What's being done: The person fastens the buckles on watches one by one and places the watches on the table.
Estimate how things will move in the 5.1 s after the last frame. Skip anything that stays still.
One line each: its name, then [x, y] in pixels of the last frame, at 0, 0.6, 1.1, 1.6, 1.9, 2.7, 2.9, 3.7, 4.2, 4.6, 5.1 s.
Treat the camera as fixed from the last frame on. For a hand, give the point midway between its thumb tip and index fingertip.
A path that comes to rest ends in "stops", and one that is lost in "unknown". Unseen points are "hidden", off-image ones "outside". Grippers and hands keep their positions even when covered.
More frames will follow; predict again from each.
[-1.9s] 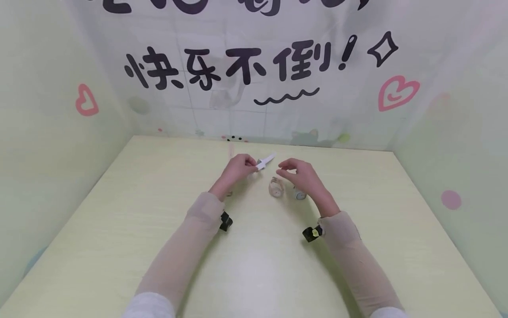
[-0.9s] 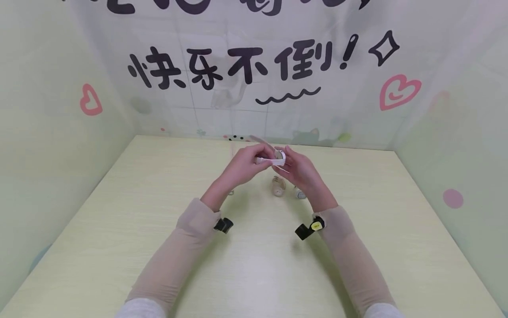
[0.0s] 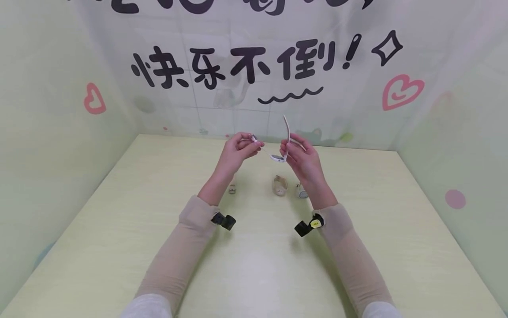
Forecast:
white wristwatch: [279, 157] [276, 156] [275, 158] [273, 160] [271, 161] [271, 163] [270, 164] [269, 163] [267, 164] [266, 167] [266, 170]
left hand: [250, 141] [249, 140] [250, 139] [250, 140] [247, 140] [250, 141] [251, 142] [254, 144] [259, 147] [262, 149] [263, 151]
right hand: [281, 140] [279, 141] [273, 146] [269, 151] [269, 151] [268, 155] [267, 154] [266, 154] [261, 144] [261, 149] [264, 150]

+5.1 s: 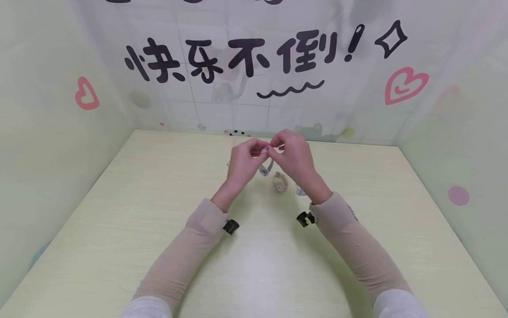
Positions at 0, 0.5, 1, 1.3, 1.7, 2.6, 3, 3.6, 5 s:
right hand: [263, 147] [266, 145] [266, 143] [267, 141] [269, 140] [270, 137] [267, 145] [270, 144] [272, 145]

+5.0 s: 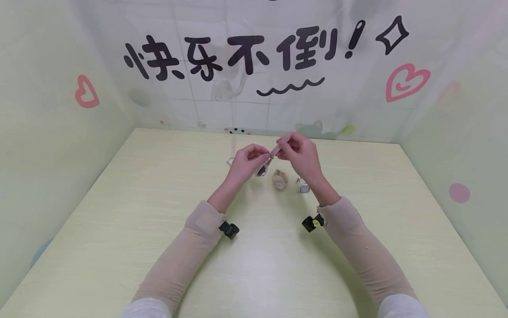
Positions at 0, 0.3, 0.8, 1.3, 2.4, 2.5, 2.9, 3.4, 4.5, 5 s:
right hand: [272, 143] [271, 143] [270, 145] [266, 150] [261, 157] [263, 156] [265, 152] [264, 155] [269, 151] [270, 146]

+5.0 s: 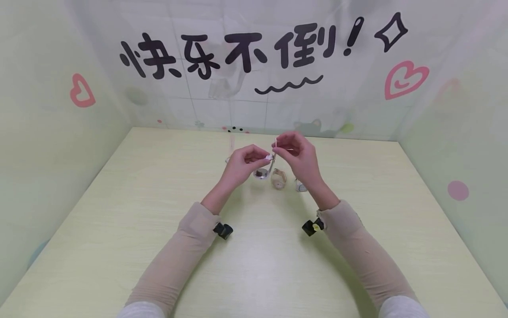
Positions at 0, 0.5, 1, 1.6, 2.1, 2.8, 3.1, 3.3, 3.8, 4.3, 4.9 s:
right hand: [268, 145] [266, 147] [266, 149] [267, 152] [265, 155] [264, 157] [263, 159] [262, 159] [259, 161] [263, 158] [262, 156]

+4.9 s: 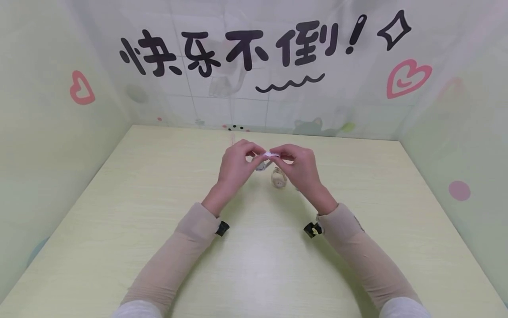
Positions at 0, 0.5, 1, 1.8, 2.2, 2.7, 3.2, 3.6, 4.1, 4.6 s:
left hand: [259, 155] [258, 156] [256, 158] [251, 157] stops

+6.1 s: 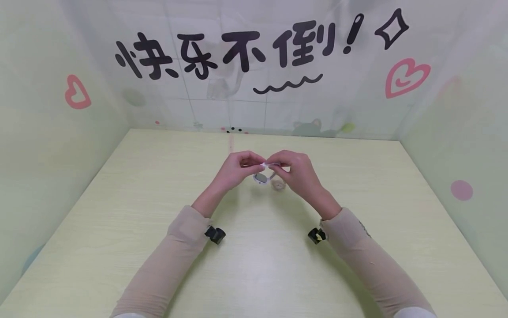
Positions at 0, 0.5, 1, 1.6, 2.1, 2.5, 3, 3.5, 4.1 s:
white wristwatch: [263, 174] [264, 172] [262, 166] stops
left hand: [258, 164] [256, 162] [251, 158] [248, 156] [249, 156] [249, 157] stops

